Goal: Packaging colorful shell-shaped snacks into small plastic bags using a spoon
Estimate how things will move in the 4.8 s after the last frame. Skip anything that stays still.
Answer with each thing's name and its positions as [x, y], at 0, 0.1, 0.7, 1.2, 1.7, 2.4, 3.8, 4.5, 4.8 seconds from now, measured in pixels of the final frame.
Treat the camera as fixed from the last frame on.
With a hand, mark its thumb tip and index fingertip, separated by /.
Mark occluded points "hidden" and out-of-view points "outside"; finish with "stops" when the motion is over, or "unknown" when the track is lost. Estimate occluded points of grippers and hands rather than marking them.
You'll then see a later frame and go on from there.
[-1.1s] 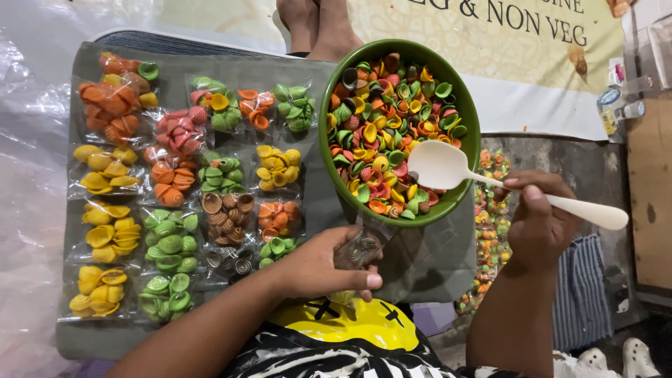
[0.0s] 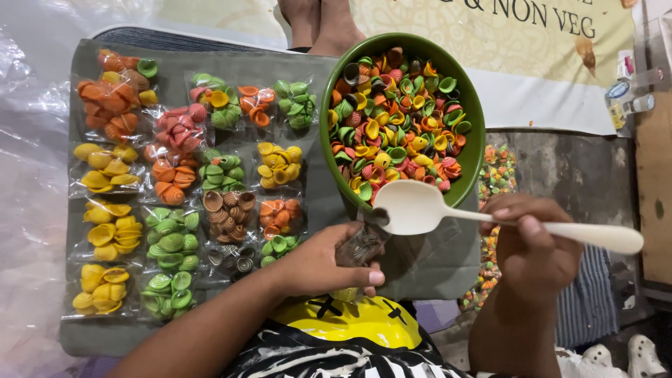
white plastic spoon: [483, 217] [476, 228] [522, 230] [471, 107] [463, 93] [448, 82] [492, 256] [458, 111] [447, 108]
small clear bag of dark shell snacks: [360, 247] [360, 247] [361, 256] stops
dark brown shell snack: [380, 216] [379, 219] [370, 237] [372, 244] [372, 244] [373, 245] hidden hidden hidden
left hand: [383, 280]/[373, 258] [383, 281]/[375, 260] [381, 289]/[385, 261] [379, 294]/[386, 264] stops
right hand: [525, 227]/[504, 222] [516, 241]/[493, 232] [574, 246]/[552, 237] [508, 104]/[486, 105] [490, 73]/[460, 85] [481, 63]/[451, 76] [544, 275]/[512, 258] [491, 105]/[467, 108] [479, 97]/[452, 104]

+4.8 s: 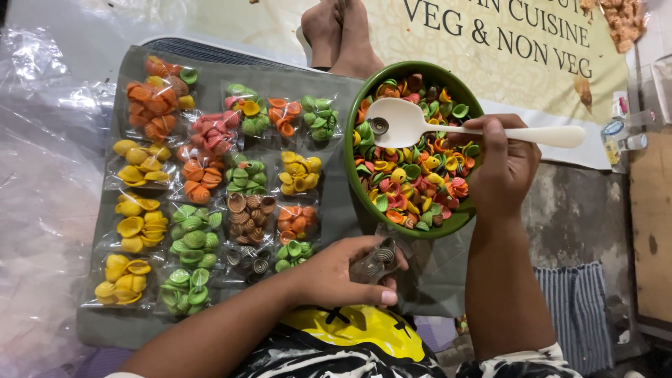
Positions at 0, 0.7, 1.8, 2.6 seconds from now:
white plastic spoon: [464, 129] [510, 190] [523, 165] [515, 163]
small clear bag of dark shell snacks: [374, 264] [368, 249] [371, 253] [373, 254]
dark brown shell snack: [379, 125] [414, 201] [377, 232] [379, 234]
left hand: [393, 298]/[400, 270] [392, 280]/[393, 252] [393, 287]/[400, 257] [393, 290]/[401, 259]
right hand: [494, 122]/[468, 126] [559, 185]/[537, 191] [550, 172]/[533, 165] [550, 164]/[531, 166]

